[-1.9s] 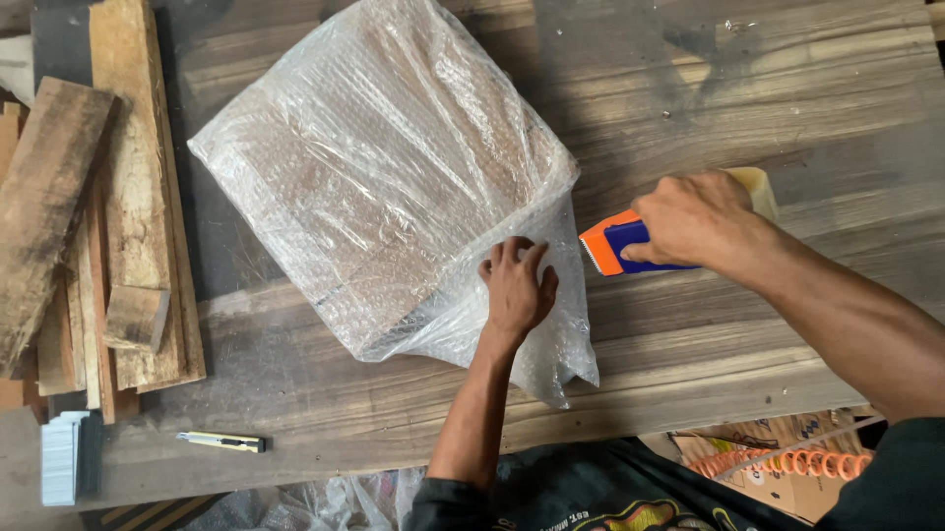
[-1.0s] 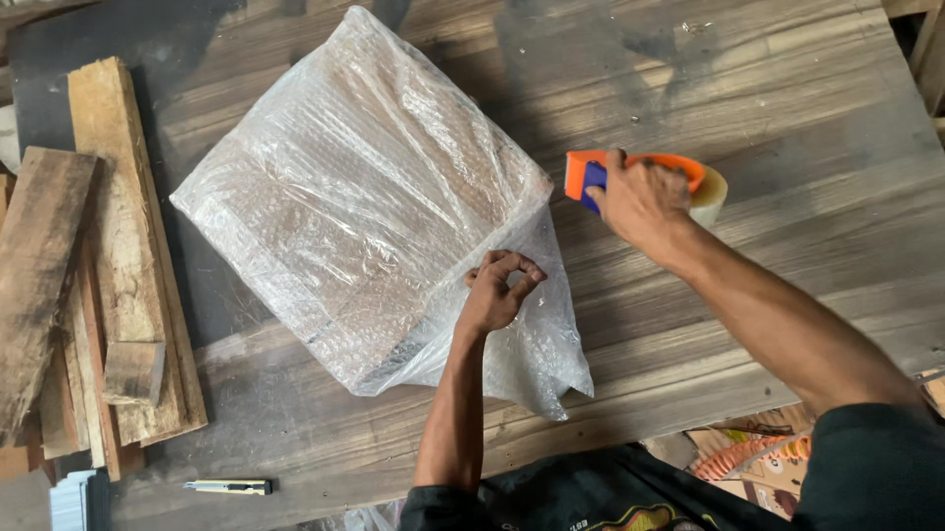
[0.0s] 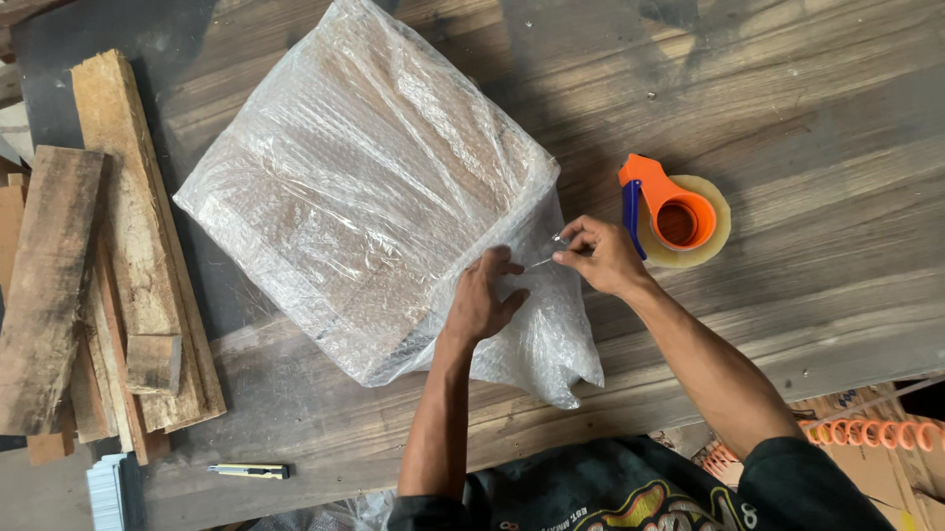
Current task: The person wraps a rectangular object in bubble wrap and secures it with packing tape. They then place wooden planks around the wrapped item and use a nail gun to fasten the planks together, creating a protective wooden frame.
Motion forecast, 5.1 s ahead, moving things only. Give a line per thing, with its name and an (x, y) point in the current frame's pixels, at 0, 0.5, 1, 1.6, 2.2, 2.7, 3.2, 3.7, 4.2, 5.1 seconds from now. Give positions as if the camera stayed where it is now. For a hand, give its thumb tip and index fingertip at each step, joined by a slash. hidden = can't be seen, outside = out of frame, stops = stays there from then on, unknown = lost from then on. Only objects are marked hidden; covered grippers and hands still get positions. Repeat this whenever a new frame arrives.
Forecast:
orange and blue tape dispenser: (672, 214) (672, 214) (673, 214) (577, 335) (533, 303) (522, 336) (517, 300) (501, 285) (526, 267) (574, 235)
left hand: (527, 295)/(511, 258) (519, 267)/(504, 254) (552, 289)/(538, 256) (509, 359)/(522, 367) (371, 420)/(382, 413) (371, 385)/(376, 380) (363, 378)/(350, 356) (430, 311)/(417, 316) (447, 311)/(434, 281) (505, 256)/(503, 261)
right hand: (559, 257)/(562, 240) (570, 254)/(574, 236) (642, 244)/(669, 215) (598, 372)/(569, 298) (547, 332)/(542, 282) (536, 376)/(519, 311) (514, 340)/(519, 290) (480, 320)/(509, 280) (512, 293)/(500, 254) (532, 265)/(557, 247)

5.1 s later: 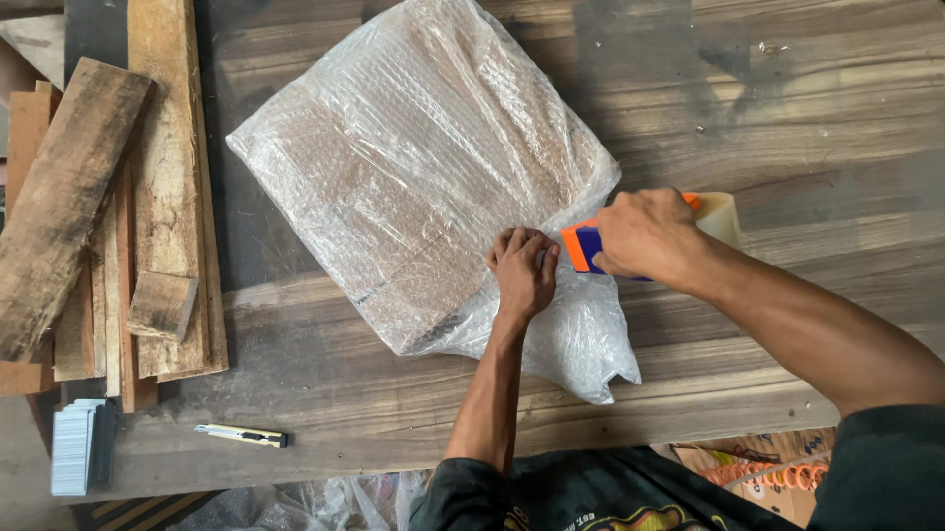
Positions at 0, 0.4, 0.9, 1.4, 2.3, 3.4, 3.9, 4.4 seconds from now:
orange and blue tape dispenser: (650, 233) (650, 217) (688, 217) (671, 222) (717, 269) (694, 314) (623, 407) (681, 361)
bubble-wrapped package: (436, 189) (436, 189) (436, 189) (436, 189) (449, 176) (491, 133) (479, 147) (479, 147)
left hand: (559, 250)/(554, 254) (557, 251)/(553, 256) (556, 251)/(555, 257) (564, 255)/(547, 210) (584, 330)/(529, 277) (544, 346)/(552, 311) (564, 400)/(571, 412) (483, 371)/(486, 378)
right hand: (599, 257)/(625, 244) (579, 233)/(588, 237) (618, 195)/(619, 208) (652, 234)/(684, 225) (573, 320)/(592, 271) (674, 347)/(695, 295) (630, 438)/(610, 378) (672, 375)/(657, 328)

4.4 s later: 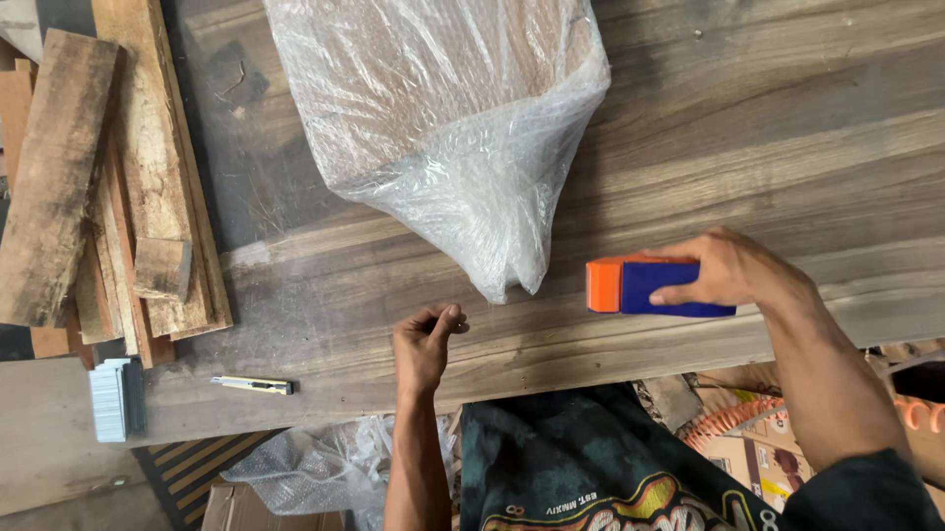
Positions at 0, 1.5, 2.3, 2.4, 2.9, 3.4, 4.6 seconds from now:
orange and blue tape dispenser: (659, 285) (639, 255) (650, 267) (649, 259) (719, 270) (671, 248) (671, 248)
bubble-wrapped package: (446, 91) (446, 91) (446, 91) (446, 91) (446, 91) (446, 91) (418, 63)
left hand: (456, 308)/(462, 315) (555, 287)/(567, 246) (540, 282)/(565, 261) (538, 280)/(562, 264) (548, 276)/(568, 263) (513, 308)/(525, 292) (438, 199)/(468, 255)
right hand: (654, 301)/(642, 256) (615, 287)/(618, 242) (603, 293)/(630, 279) (605, 287)/(624, 274) (669, 271)/(679, 244) (550, 266)/(588, 238) (499, 237)/(526, 231)

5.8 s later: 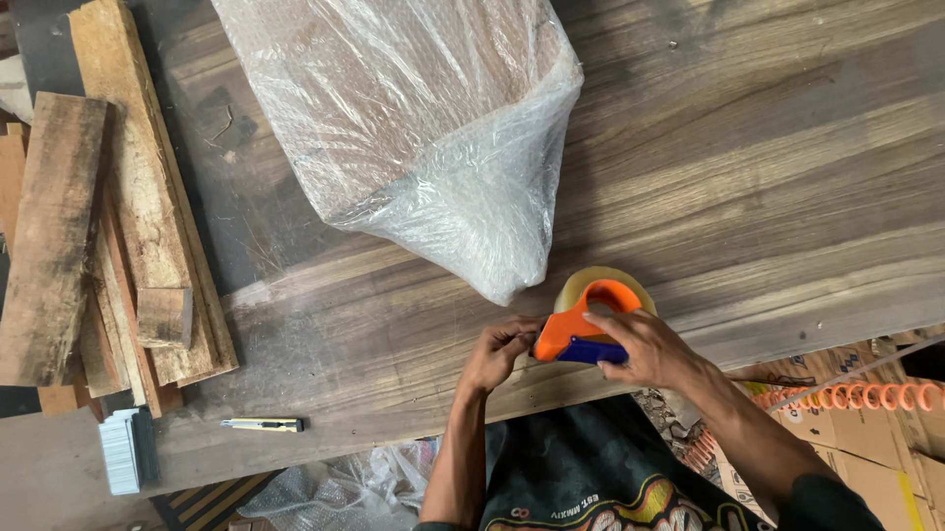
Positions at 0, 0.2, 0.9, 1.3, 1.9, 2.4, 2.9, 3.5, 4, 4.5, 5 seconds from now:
orange and blue tape dispenser: (595, 319) (598, 320) (631, 249) (625, 238) (649, 244) (630, 266) (694, 204) (680, 231) stops
bubble-wrapped package: (416, 115) (416, 115) (416, 115) (416, 115) (416, 115) (416, 115) (417, 89) (429, 92) (441, 114) (423, 120) (429, 125)
left hand: (532, 337)/(547, 328) (540, 337)/(546, 343) (483, 295)/(479, 287) (479, 273)/(447, 261) (547, 271)/(559, 250) (559, 266)/(559, 253) (546, 258)/(549, 241) (448, 333)/(440, 275) (472, 239)/(422, 223) (460, 212)/(429, 179) (492, 227)/(457, 200)
right hand: (599, 359)/(583, 312) (589, 363)/(579, 306) (607, 289)/(614, 250) (600, 277)/(606, 239) (631, 286)/(632, 243) (597, 278)/(615, 249) (656, 221)/(690, 182) (560, 214)/(598, 140) (499, 284)/(490, 243) (511, 250)/(521, 178) (600, 255)/(639, 182)

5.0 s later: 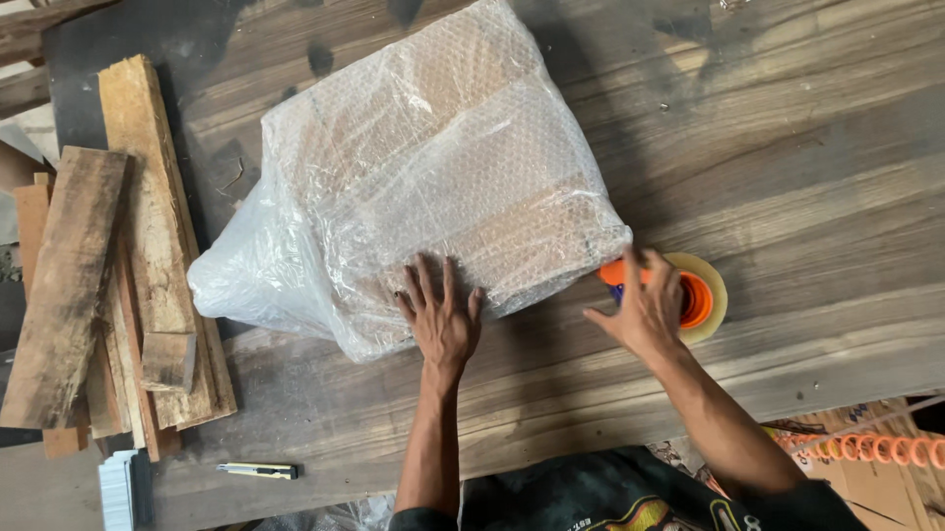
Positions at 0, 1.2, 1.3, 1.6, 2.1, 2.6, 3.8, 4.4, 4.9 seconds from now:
orange and blue tape dispenser: (667, 295) (721, 305) (721, 305) (721, 305) (721, 305) (721, 305) (721, 305) (717, 298) (862, 281)
bubble-wrapped package: (421, 192) (426, 196) (420, 197) (427, 196) (428, 196) (407, 176) (475, 135) stops
left hand: (481, 288)/(448, 259) (512, 280)/(473, 244) (522, 293)/(470, 238) (488, 197)/(459, 169) (506, 267)/(470, 228) (409, 305)/(353, 307) (366, 323)/(320, 329) (640, 385)/(622, 346) (856, 348)/(849, 307)
right hand: (589, 312)/(626, 244) (604, 287)/(637, 222) (562, 276)/(594, 210) (528, 272)/(545, 213) (512, 334)/(538, 257) (536, 257)/(567, 189) (513, 316)/(552, 280) (680, 328)/(709, 299) (802, 304)/(839, 282)

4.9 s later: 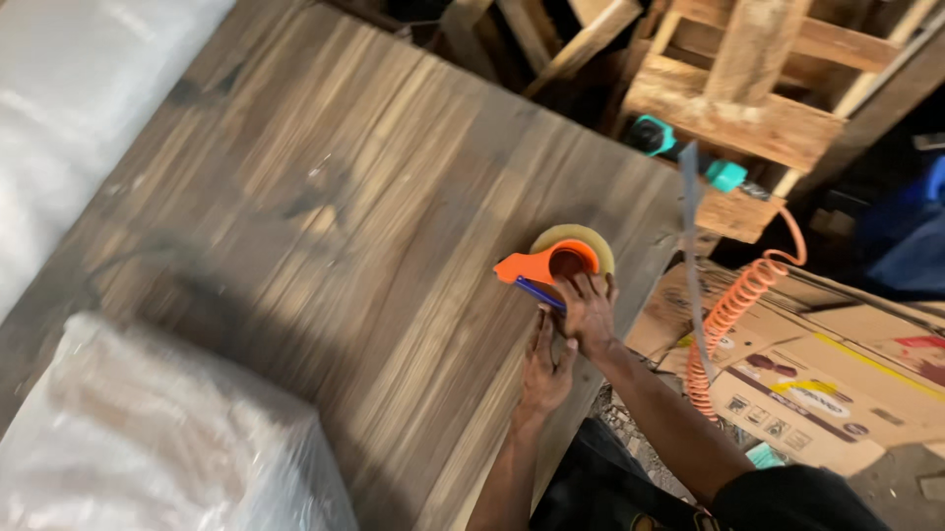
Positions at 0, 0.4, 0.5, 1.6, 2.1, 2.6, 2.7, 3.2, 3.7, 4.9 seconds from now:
orange and blue tape dispenser: (558, 268) (587, 207) (597, 192) hidden hidden hidden hidden hidden hidden hidden
long pale wooden plank: outside outside outside outside outside outside outside outside outside (194, 395)
left hand: (568, 343)/(547, 312) (598, 277)/(573, 246) (604, 263)/(577, 234) (325, 524)/(295, 512) outside outside outside outside outside outside
right hand: (551, 306)/(552, 276) (568, 245)/(577, 216) (581, 228)/(584, 203) (335, 478)/(324, 444) outside outside outside outside outside (293, 481)/(286, 419)

